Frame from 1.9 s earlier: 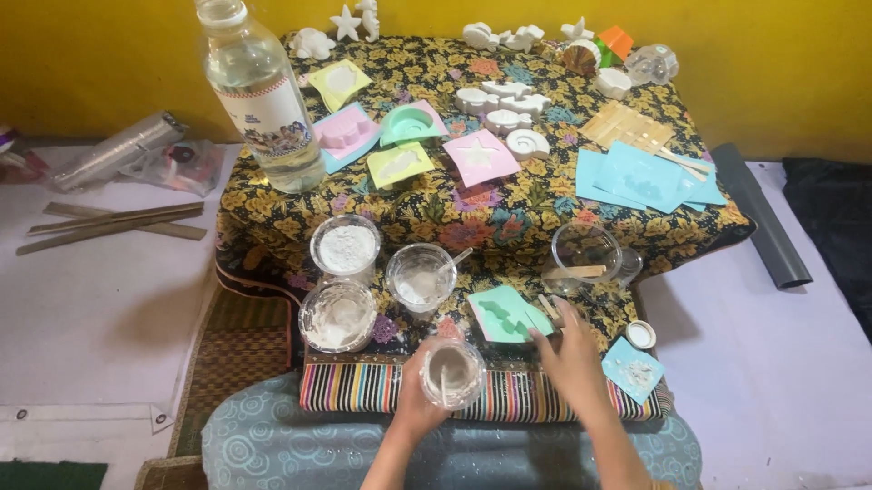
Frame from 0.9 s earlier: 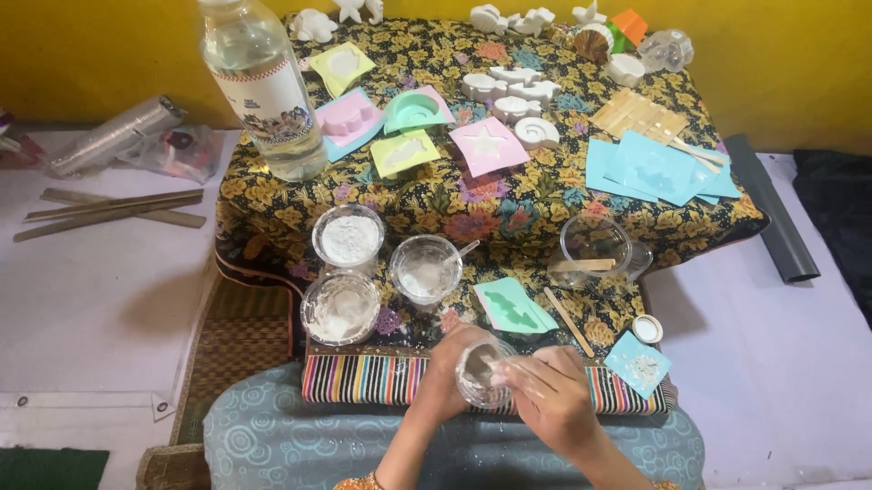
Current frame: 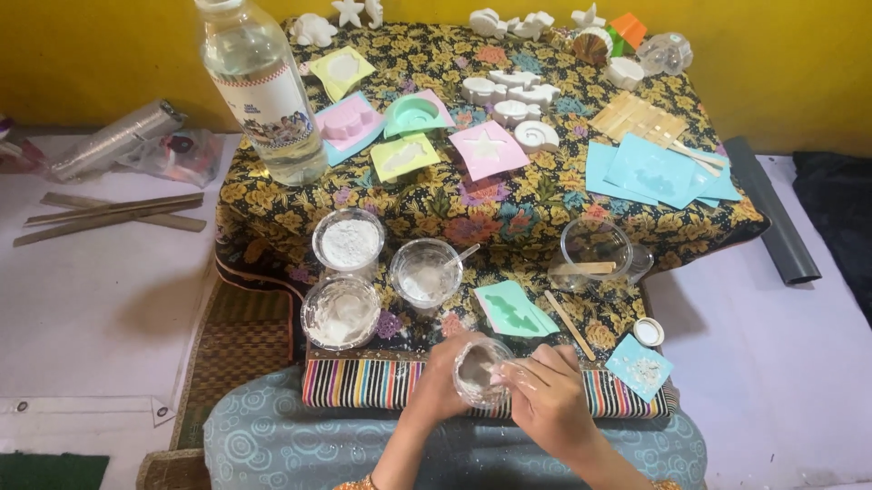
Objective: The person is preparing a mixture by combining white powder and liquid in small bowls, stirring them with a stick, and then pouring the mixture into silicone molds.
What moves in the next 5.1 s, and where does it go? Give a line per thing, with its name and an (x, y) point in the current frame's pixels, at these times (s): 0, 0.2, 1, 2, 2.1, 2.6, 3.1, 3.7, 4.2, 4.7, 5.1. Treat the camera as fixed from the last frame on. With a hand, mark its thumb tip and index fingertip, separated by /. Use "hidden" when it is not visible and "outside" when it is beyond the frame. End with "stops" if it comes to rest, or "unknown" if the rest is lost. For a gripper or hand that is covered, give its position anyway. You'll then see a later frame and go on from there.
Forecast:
left hand: (503, 385)/(493, 347) (508, 392)/(496, 346) (492, 374)/(489, 332) (502, 381)/(494, 342) (501, 383)/(494, 344) (508, 379)/(498, 356) (499, 367)/(485, 337) (502, 367)/(488, 337) (512, 380)/(497, 340) (513, 384)/(513, 346) (514, 378)/(512, 343)
right hand: (508, 375)/(499, 368) (498, 390)/(485, 379) (536, 405)/(529, 394) (513, 380)/(505, 370) (508, 386)/(506, 380) (490, 383)/(478, 371) (487, 375)/(485, 367) (480, 382)/(481, 375) (506, 376)/(503, 362) (510, 369)/(500, 368) (501, 386)/(490, 384)

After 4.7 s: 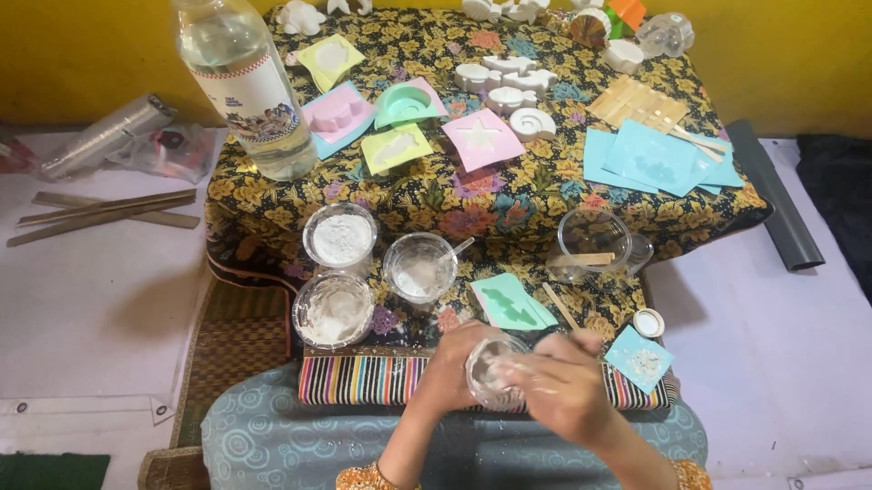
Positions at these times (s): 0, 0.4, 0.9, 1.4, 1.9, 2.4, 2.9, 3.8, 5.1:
small clear plastic mixing cup: (496, 372) (497, 372) (499, 375) (499, 374) (498, 359) (477, 353) (471, 356) (466, 357) (473, 382)
clear plastic spoon: (500, 373) (494, 379) (509, 369) (504, 380) (518, 379) (565, 327) (333, 282) (332, 292) (475, 385)
left hand: (512, 379)/(511, 341) (513, 374)/(510, 338) (508, 373)/(507, 341) (507, 375)/(505, 341) (504, 372)/(499, 330) (481, 363)/(472, 322) (482, 375)/(475, 328) (475, 368)/(468, 332) (485, 373)/(480, 345)
right hand: (507, 365)/(497, 365) (498, 383)/(487, 382) (528, 365)/(516, 362) (509, 387)/(497, 394) (551, 394)/(539, 392) (601, 318)/(605, 306) (330, 289)/(331, 281) (351, 306)/(349, 297) (478, 410)/(473, 398)

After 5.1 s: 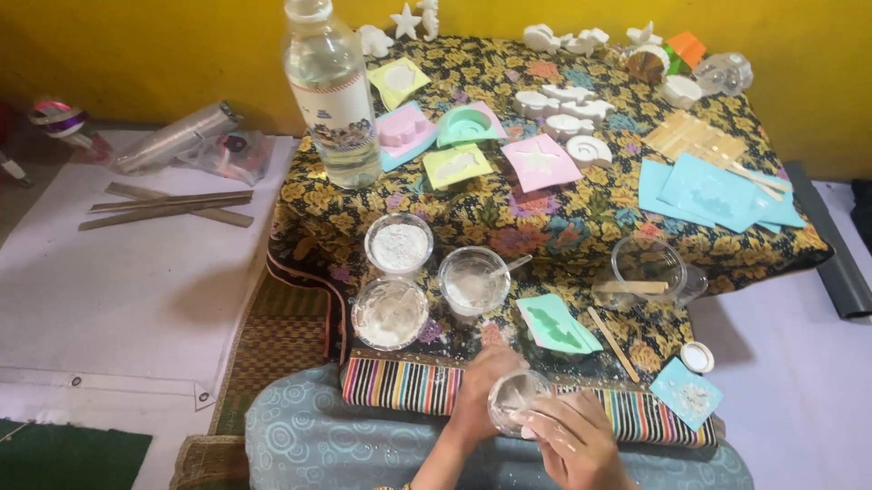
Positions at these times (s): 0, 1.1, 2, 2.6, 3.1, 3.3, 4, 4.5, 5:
small clear plastic mixing cup: (519, 402) (555, 390) (536, 362) (485, 345) stops
clear plastic spoon: (523, 404) (575, 403) (568, 376) (606, 322) (585, 313) (576, 319) (572, 360) (572, 370) (582, 381)
flat mint green silicone mold: (557, 324) (557, 324) (557, 324) (557, 324) (557, 324) (557, 324) (557, 350) stops
large clear plastic cup: (643, 274) (643, 274) (643, 274) (643, 274) (629, 269) (615, 279) (605, 288) stops
left hand: (532, 394)/(529, 365) (553, 372)/(555, 350) (547, 375)/(526, 332) (512, 375)/(467, 328) (555, 432)/(541, 423) (551, 373)/(545, 365) (536, 385)/(548, 393) (533, 377)/(538, 387) (529, 379)/(537, 379)
right hand: (526, 430)/(521, 417) (594, 417)/(582, 410) (625, 382)/(606, 378) (670, 315)/(653, 316) (626, 296)/(614, 295) (608, 312)/(602, 309) (590, 379)/(587, 367) (593, 394)/(594, 384) (620, 406)/(621, 403)

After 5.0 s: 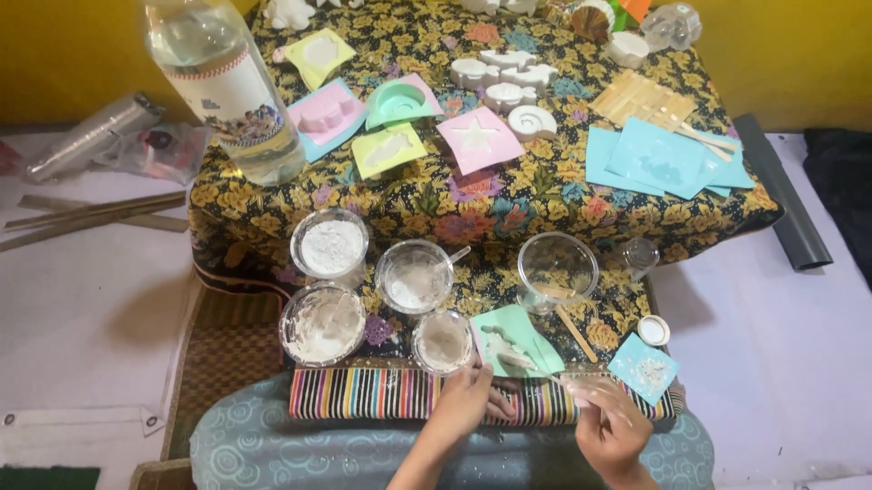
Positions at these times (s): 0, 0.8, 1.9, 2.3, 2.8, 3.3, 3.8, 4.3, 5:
clear plastic spoon: (538, 370) (546, 373) (536, 363) (538, 354) (539, 356) (533, 352) (537, 349) (523, 347) (478, 349)
left hand: (488, 369)/(498, 367) (490, 367)/(497, 371) (491, 365)/(499, 380) (491, 366)/(497, 380) (491, 366)/(498, 379) (491, 365)/(500, 381) (490, 367)/(497, 376) (492, 367)/(502, 389) (471, 367)/(429, 323)
right hand: (577, 393)/(577, 391) (589, 398)/(585, 392) (566, 379)/(565, 376) (572, 362)/(563, 357) (577, 368)/(573, 362) (562, 361)/(553, 357) (557, 355)/(555, 347) (540, 353)/(530, 340) (506, 377)/(506, 378)

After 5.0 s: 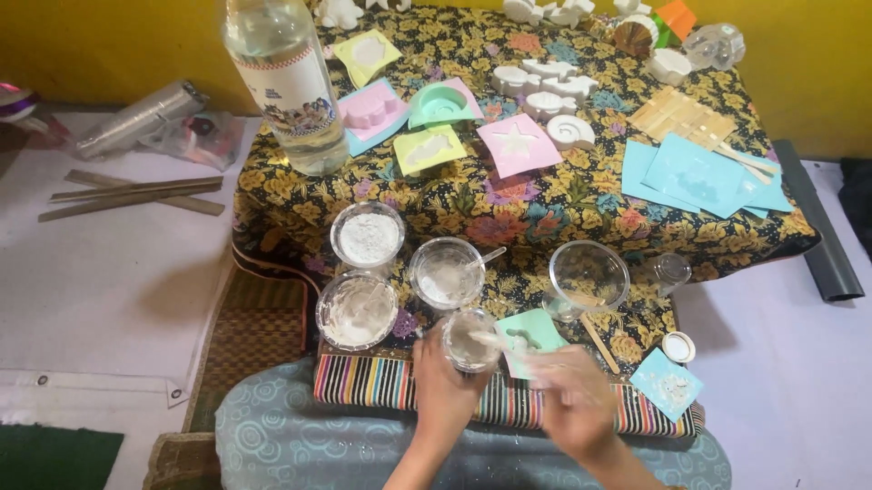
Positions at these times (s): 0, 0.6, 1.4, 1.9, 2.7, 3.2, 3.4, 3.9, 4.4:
small clear plastic mixing cup: (470, 340) (487, 394) (508, 398) (513, 398) (509, 394) (514, 390) (509, 388) (490, 376) (489, 356)
clear plastic spoon: (505, 347) (502, 405) (518, 403) (537, 413) (524, 403) (539, 394) (536, 392) (516, 392) (529, 368)
left hand: (492, 367)/(453, 320) (509, 383)/(503, 359) (517, 386)/(521, 357) (517, 388)/(520, 357) (520, 385)/(521, 357) (512, 378)/(517, 354) (514, 375)/(517, 351) (504, 379)/(500, 342) (508, 375)/(493, 326)
right hand: (532, 376)/(533, 378) (517, 430)/(513, 420) (540, 427)/(533, 420) (565, 438)/(557, 435) (545, 420)/(536, 413) (568, 398)/(553, 400) (577, 395)/(553, 398) (552, 420)/(540, 415) (606, 371)/(583, 377)

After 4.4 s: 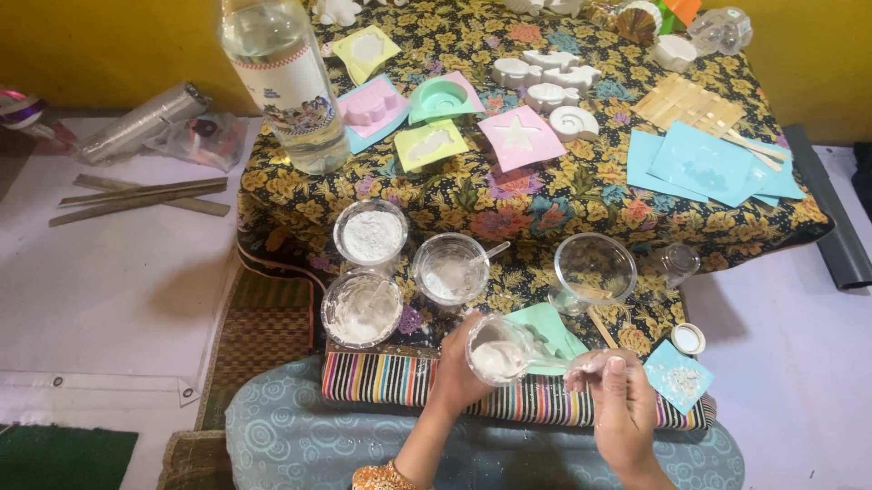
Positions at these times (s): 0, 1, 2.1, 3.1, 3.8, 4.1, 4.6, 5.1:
small clear plastic mixing cup: (497, 351) hidden (497, 367) (519, 360) (512, 347) (487, 337) (470, 339) (470, 339)
clear plastic spoon: (537, 362) (403, 323) (510, 378) (541, 379) (563, 368) (602, 367) (579, 368) (571, 359)
left hand: (516, 370)/(500, 321) (513, 364)/(499, 335) (506, 361)/(499, 335) (511, 365)/(519, 327) (509, 354)/(503, 315) (497, 371)/(465, 316) (477, 385)/(441, 365) (520, 364)/(524, 374)
right hand: (615, 364)/(592, 370) (453, 357)/(435, 347) (550, 411)/(528, 406) (581, 383)/(562, 397) (626, 369)/(612, 372) (677, 395)/(665, 388) (627, 404)/(609, 392) (633, 400)/(619, 390)

